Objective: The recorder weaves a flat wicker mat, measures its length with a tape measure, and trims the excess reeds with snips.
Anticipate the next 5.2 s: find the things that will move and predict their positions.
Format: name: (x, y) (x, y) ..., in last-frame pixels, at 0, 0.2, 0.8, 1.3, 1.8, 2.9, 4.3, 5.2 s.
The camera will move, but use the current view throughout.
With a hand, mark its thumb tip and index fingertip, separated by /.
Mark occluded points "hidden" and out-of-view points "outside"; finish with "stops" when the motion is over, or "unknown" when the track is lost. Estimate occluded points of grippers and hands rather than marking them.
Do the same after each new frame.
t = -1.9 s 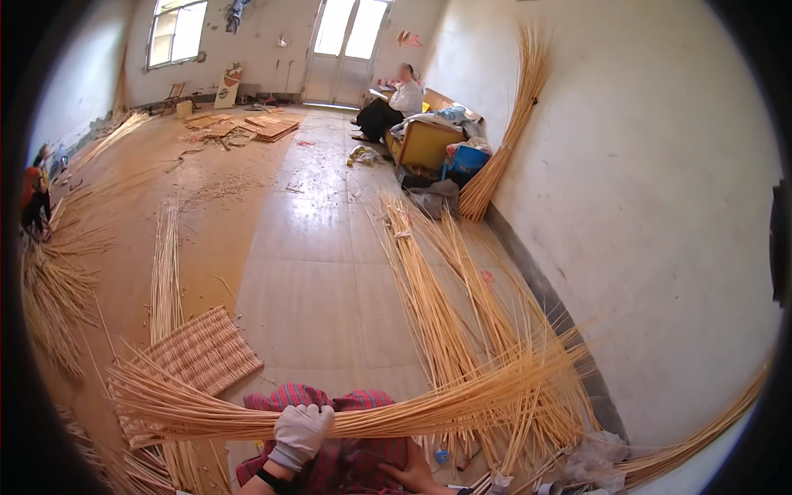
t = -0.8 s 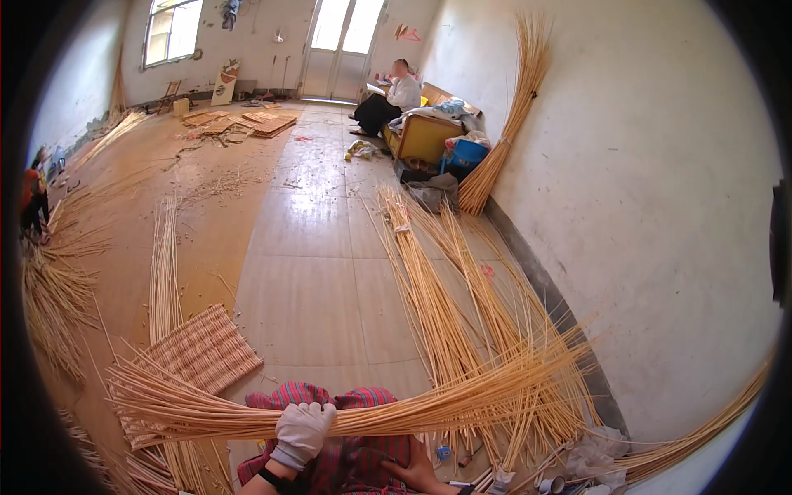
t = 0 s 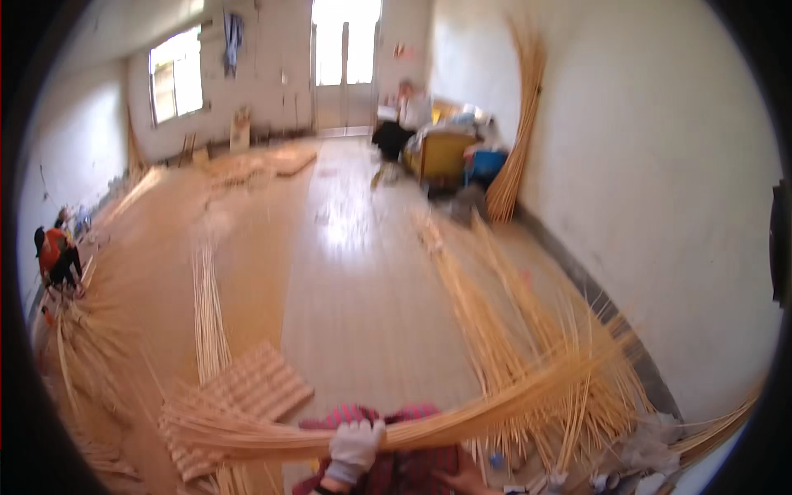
bundle of long reeds: (402, 436) (408, 436) (398, 444) (400, 444) (408, 445) (481, 354) (363, 317) (357, 292)
left hand: (374, 435)/(373, 427) (380, 440)/(380, 431) (375, 444)/(375, 432) (375, 444)/(376, 433) (377, 444)/(378, 432) (441, 387)/(436, 352) (389, 356)/(381, 341) (396, 364)/(385, 336)
right hand: (431, 475)/(452, 442) (441, 470)/(456, 448) (432, 460)/(440, 443) (434, 464)/(441, 445) (488, 426)/(470, 417) (522, 348)/(536, 273) (351, 339)/(347, 312) (356, 346)/(357, 332)

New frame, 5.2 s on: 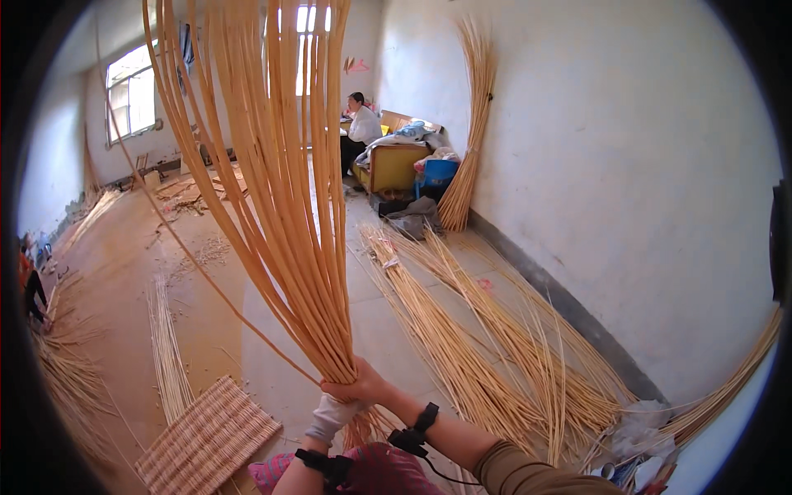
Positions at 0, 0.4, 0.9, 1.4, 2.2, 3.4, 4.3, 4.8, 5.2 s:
bundle of long reeds: (316, 328) (301, 348) (292, 361) (295, 361) (267, 351) (374, 479) (444, 462) (463, 345) (453, 354)
left hand: (369, 398)/(353, 371) (361, 410)/(350, 381) (351, 420)/(349, 401) (351, 417)/(349, 395) (318, 381)/(313, 361) (278, 451)/(288, 451) (373, 423)/(372, 421) (467, 376)/(451, 361) (389, 441)/(401, 433)
right hand: (323, 389)/(322, 373) (313, 404)/(310, 384) (308, 413)/(300, 392) (304, 401)/(305, 379) (290, 392)/(294, 341) (461, 491)/(441, 447) outside/(478, 481) (453, 464)/(463, 429) (433, 436)/(453, 424)

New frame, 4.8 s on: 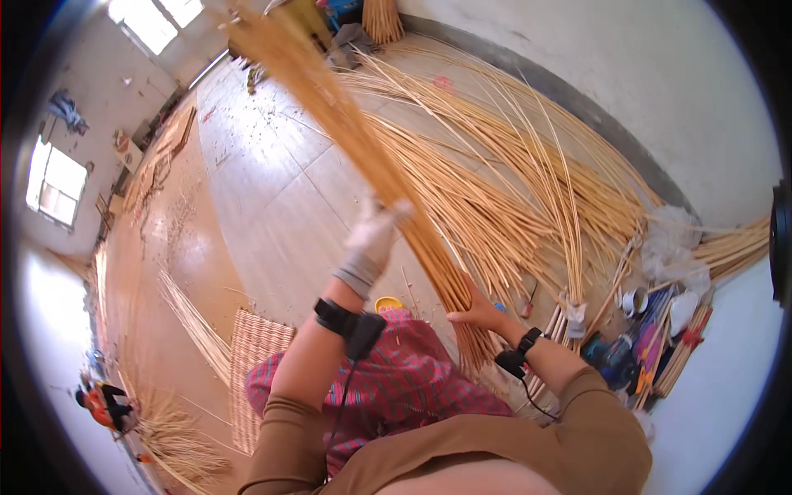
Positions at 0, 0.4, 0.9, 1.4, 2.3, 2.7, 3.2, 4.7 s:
bundle of long reeds: (381, 173) (423, 173) (429, 198) stops
left hand: (410, 209)/(392, 193) (322, 334)/(344, 314) (340, 331)/(343, 310) (389, 421)/(400, 398) (256, 384)/(252, 371) (277, 399)/(272, 388) (261, 406)/(255, 396) (277, 412)/(272, 408)
right hand: (448, 317)/(452, 268) (442, 271)/(461, 250) (436, 298)/(464, 269) (521, 331)/(528, 317) (505, 334)/(506, 317) (480, 319)/(493, 284) (455, 233)/(462, 207) (498, 221)/(497, 209)

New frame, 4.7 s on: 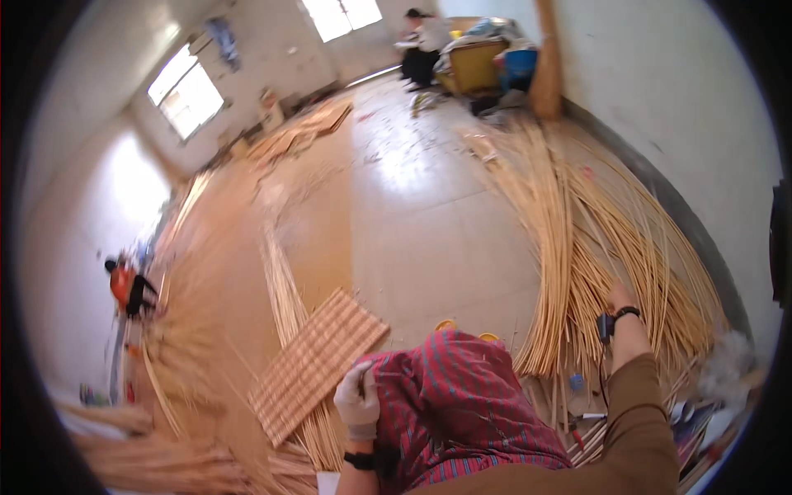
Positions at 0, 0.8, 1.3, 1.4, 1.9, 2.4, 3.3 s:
left hand: (369, 372)/(367, 366) (364, 369)/(365, 360) (359, 371)/(360, 364) (368, 369)/(369, 362) (368, 373)/(368, 366) (369, 375)/(368, 367) (384, 361)/(382, 355)
right hand: (612, 307)/(613, 297) (620, 307)/(629, 290) (608, 302)/(621, 283) (617, 306)/(631, 285) (620, 306)/(629, 286) (616, 300)/(622, 288) (660, 280)/(662, 282)

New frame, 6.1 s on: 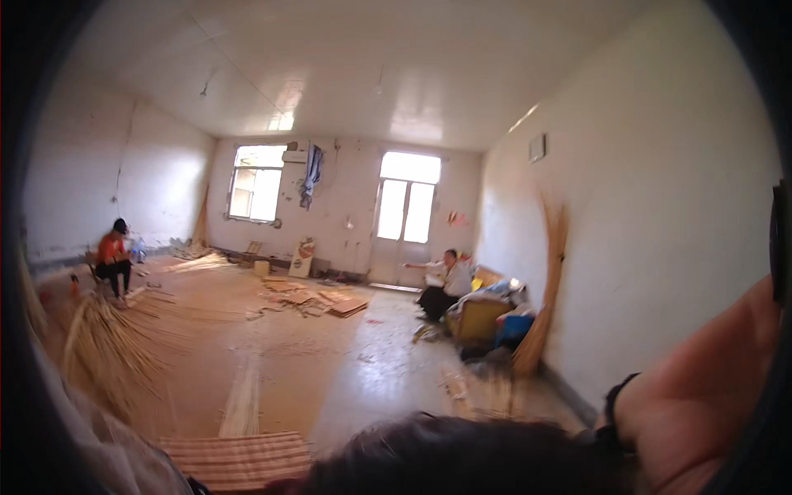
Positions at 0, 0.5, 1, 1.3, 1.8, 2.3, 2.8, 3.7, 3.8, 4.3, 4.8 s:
flat woven wicker mat: (235, 463) (235, 463) (235, 463) (235, 463) (235, 463) (242, 450) (235, 408) (367, 408) (372, 406) (387, 396) (368, 419)
left hand: outside/(309, 459) (369, 471)/(320, 442) (278, 467)/(264, 454) outside outside (243, 472)/(245, 472) (277, 475)/(274, 477) (307, 453)/(295, 434) (297, 408)/(278, 381) (336, 362)/(340, 326) (324, 375)/(327, 350)

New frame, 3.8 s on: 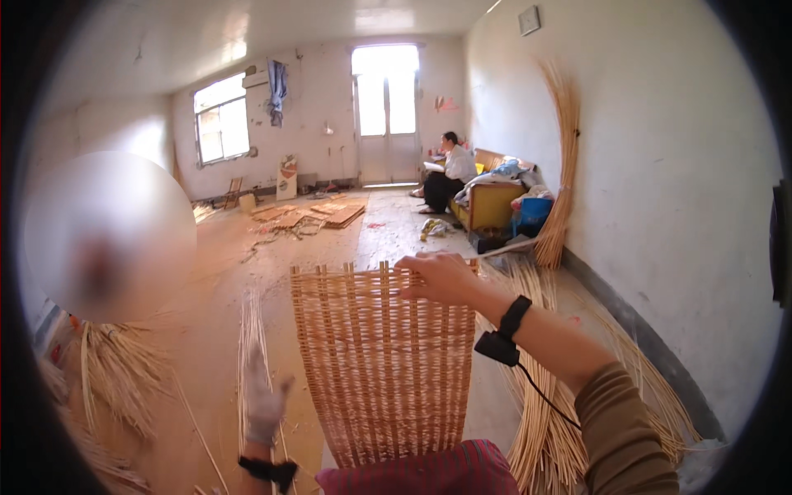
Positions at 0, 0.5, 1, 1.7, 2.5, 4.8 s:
flat woven wicker mat: (387, 365) (406, 353) (386, 380) (380, 365) (407, 362) (387, 386)
left hand: (291, 379)/(257, 349) (316, 308)/(310, 248) (309, 325)/(304, 288) (310, 335)/(313, 308) (309, 324)/(314, 291) (292, 352)/(277, 322)
right hand: (403, 298)/(404, 267) (417, 307)/(387, 253) (409, 307)/(375, 257) (405, 302)/(375, 281) (414, 290)/(386, 261) (368, 319)/(360, 256)

